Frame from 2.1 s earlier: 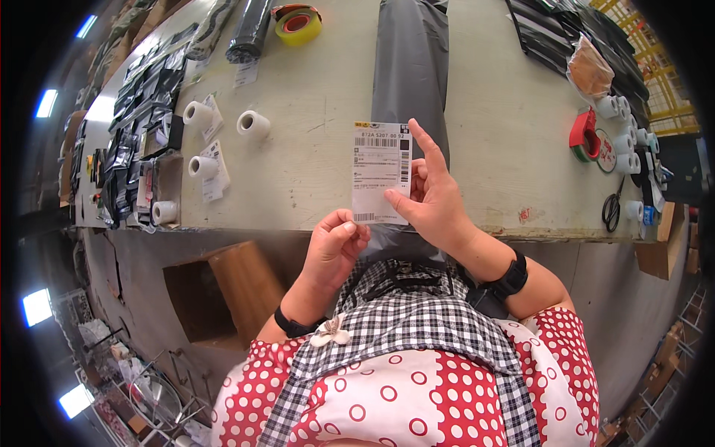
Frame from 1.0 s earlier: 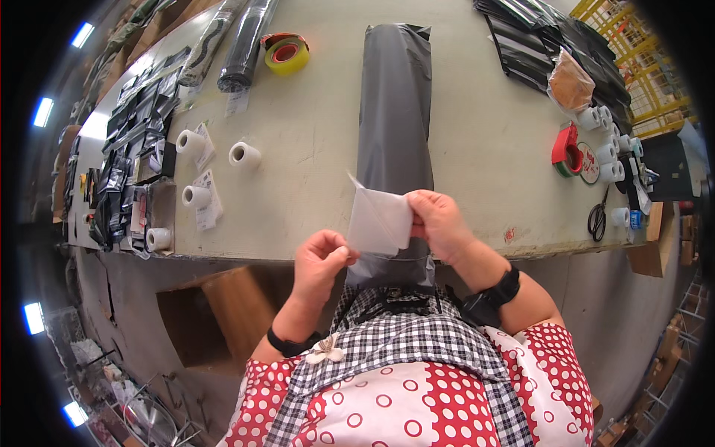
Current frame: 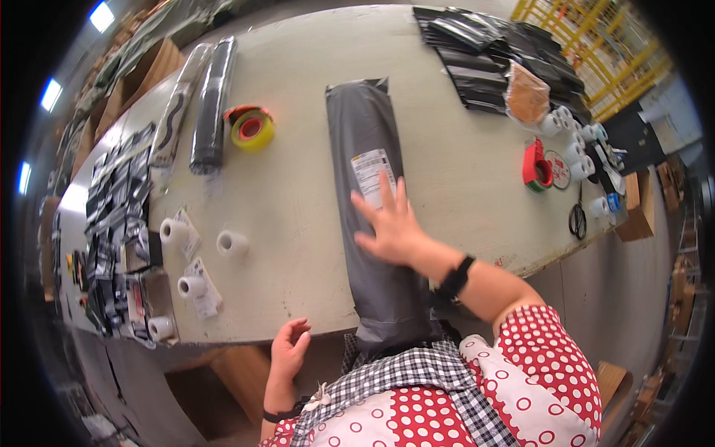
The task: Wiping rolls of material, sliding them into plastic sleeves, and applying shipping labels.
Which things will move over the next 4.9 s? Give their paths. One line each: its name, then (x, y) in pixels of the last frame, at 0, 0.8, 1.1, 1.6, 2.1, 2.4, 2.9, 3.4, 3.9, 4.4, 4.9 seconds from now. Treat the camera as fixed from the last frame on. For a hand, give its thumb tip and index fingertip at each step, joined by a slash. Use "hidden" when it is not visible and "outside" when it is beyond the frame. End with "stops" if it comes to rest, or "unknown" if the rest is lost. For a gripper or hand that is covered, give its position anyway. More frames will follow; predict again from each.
white shipping label with yellow logo: (373, 177) (538, 341) (566, 376) outside outside hidden hidden hidden hidden hidden hidden
long gray bagged roll: (377, 207) (503, 311) (559, 385) outside outside hidden hidden hidden hidden hidden hidden
black roll in clear wrap: (212, 103) (212, 103) (212, 103) (212, 103) (212, 103) (212, 103) (212, 103) (212, 103) (212, 103) (212, 103) (220, 89)
yellow tape in orange dispenser: (251, 127) (251, 127) (251, 127) (251, 127) (251, 127) (251, 127) (251, 127) (251, 127) (251, 127) (251, 127) (351, 93)
white printed shipping label: (213, 186) (213, 186) (213, 186) (213, 186) (213, 186) (213, 186) (213, 186) (213, 186) (213, 186) (213, 186) (233, 172)
left hand: (310, 334)/(307, 321) (503, 276)/(499, 266) (566, 376)/(561, 367) outside (558, 440)/(558, 439) (559, 396)/(558, 388) (497, 416)/(495, 404) (437, 408)/(421, 393) (355, 390)/(335, 371) (214, 165)/(196, 172) (247, 140)/(221, 136)
right hand: (362, 240)/(359, 197) (500, 396)/(527, 373) (518, 441)/(511, 426) outside outside outside (559, 400)/(557, 399) (543, 338)/(540, 335) (466, 264)/(459, 258) (305, 160)/(295, 140) (336, 123)/(337, 98)

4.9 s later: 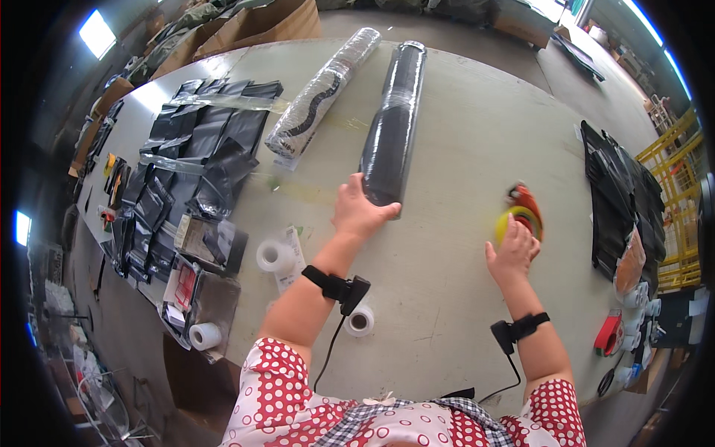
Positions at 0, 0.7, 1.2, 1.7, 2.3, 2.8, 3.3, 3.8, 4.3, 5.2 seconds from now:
black roll in clear wrap: (393, 125) (440, 146) (490, 280) (492, 278) (492, 278) (503, 264) (489, 267) (507, 248) (500, 272) (510, 321)
yellow tape in orange dispenser: (520, 221) (584, 253) stops
white printed shipping label: (371, 228) (393, 225) (429, 228) (352, 349) (350, 330) stops
dark gray plastic sleeve: hidden hidden hidden hidden hidden hidden hidden (144, 217) (153, 234) (347, 270)
left hand: (396, 206)/(363, 176) (384, 235)/(371, 196) (412, 240)/(411, 210) (340, 348)/(322, 326) (340, 334)/(330, 315) (162, 236)/(155, 228) (140, 233)/(143, 240) (139, 250)/(126, 241) (111, 251)/(111, 251) (252, 205)/(261, 161)
right hand: (490, 240)/(504, 216) (447, 215)/(465, 198) (500, 393)/(537, 358) (389, 332)/(375, 296) (391, 316)/(394, 280) (507, 324)/(535, 297) (491, 327)/(525, 298) (503, 326)/(528, 300) (501, 329)/(519, 300) (507, 362)/(525, 339)

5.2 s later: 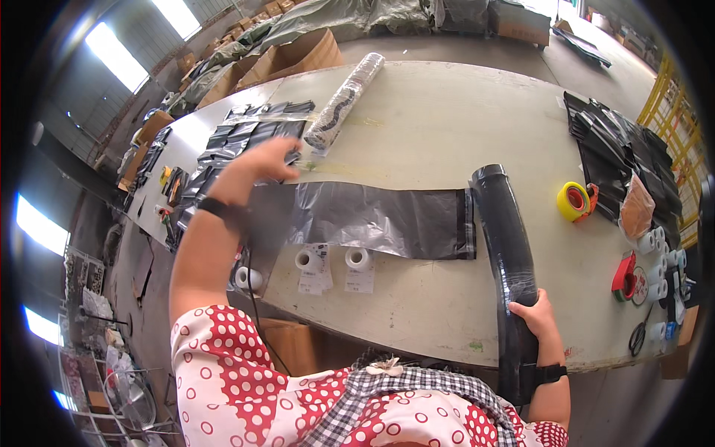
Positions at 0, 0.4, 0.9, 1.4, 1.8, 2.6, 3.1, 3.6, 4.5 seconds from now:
black roll in clear wrap: (513, 274) (515, 250) (515, 250) (515, 250) (515, 250) (509, 319) (498, 340) (473, 341) (459, 365)
dark gray plastic sleeve: (357, 219) (351, 225) (350, 198) (430, 163) (492, 173) (471, 197) (482, 205) (488, 214) (496, 228)
left hand: (290, 171)/(296, 146) (257, 229)/(243, 247) (259, 253)/(270, 261) (286, 113)/(284, 95) (452, 208)/(463, 191) (434, 269)/(426, 229) (433, 265)/(433, 255) (434, 277)/(438, 272) (442, 283)/(444, 278)
right hand: (511, 306)/(531, 289) (459, 267)/(450, 233) (439, 232)/(437, 216) (497, 285)/(491, 250) (443, 284)/(440, 269) (510, 369)/(527, 338) (495, 436)/(512, 393) (486, 429)/(509, 387) (476, 443)/(513, 401)

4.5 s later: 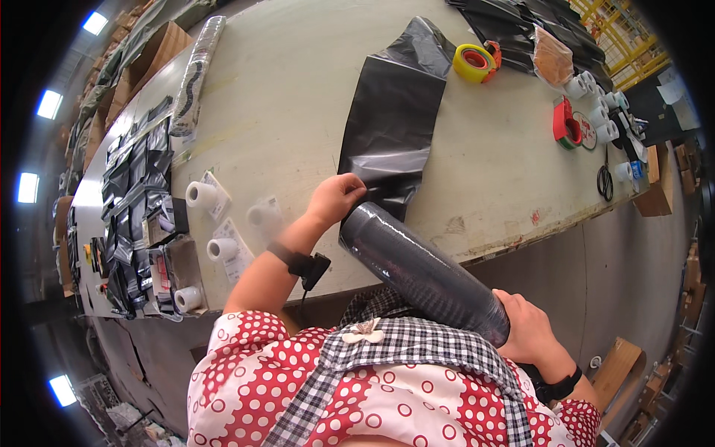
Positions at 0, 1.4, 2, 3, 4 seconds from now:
black roll in clear wrap: (425, 274) (416, 221) (381, 201) stops
dark gray plastic sleeve: (393, 117) (389, 71) (363, 48) (383, 48) (374, 130)
left hand: (361, 198)/(361, 193) (330, 136)/(337, 121) (312, 112)/(292, 107) (333, 119)/(332, 128) (376, 253)/(369, 259)
right hand: (484, 350)/(499, 291) (437, 280)/(453, 233) (374, 96)/(380, 88) (398, 130)/(392, 129) (446, 243)/(443, 247)

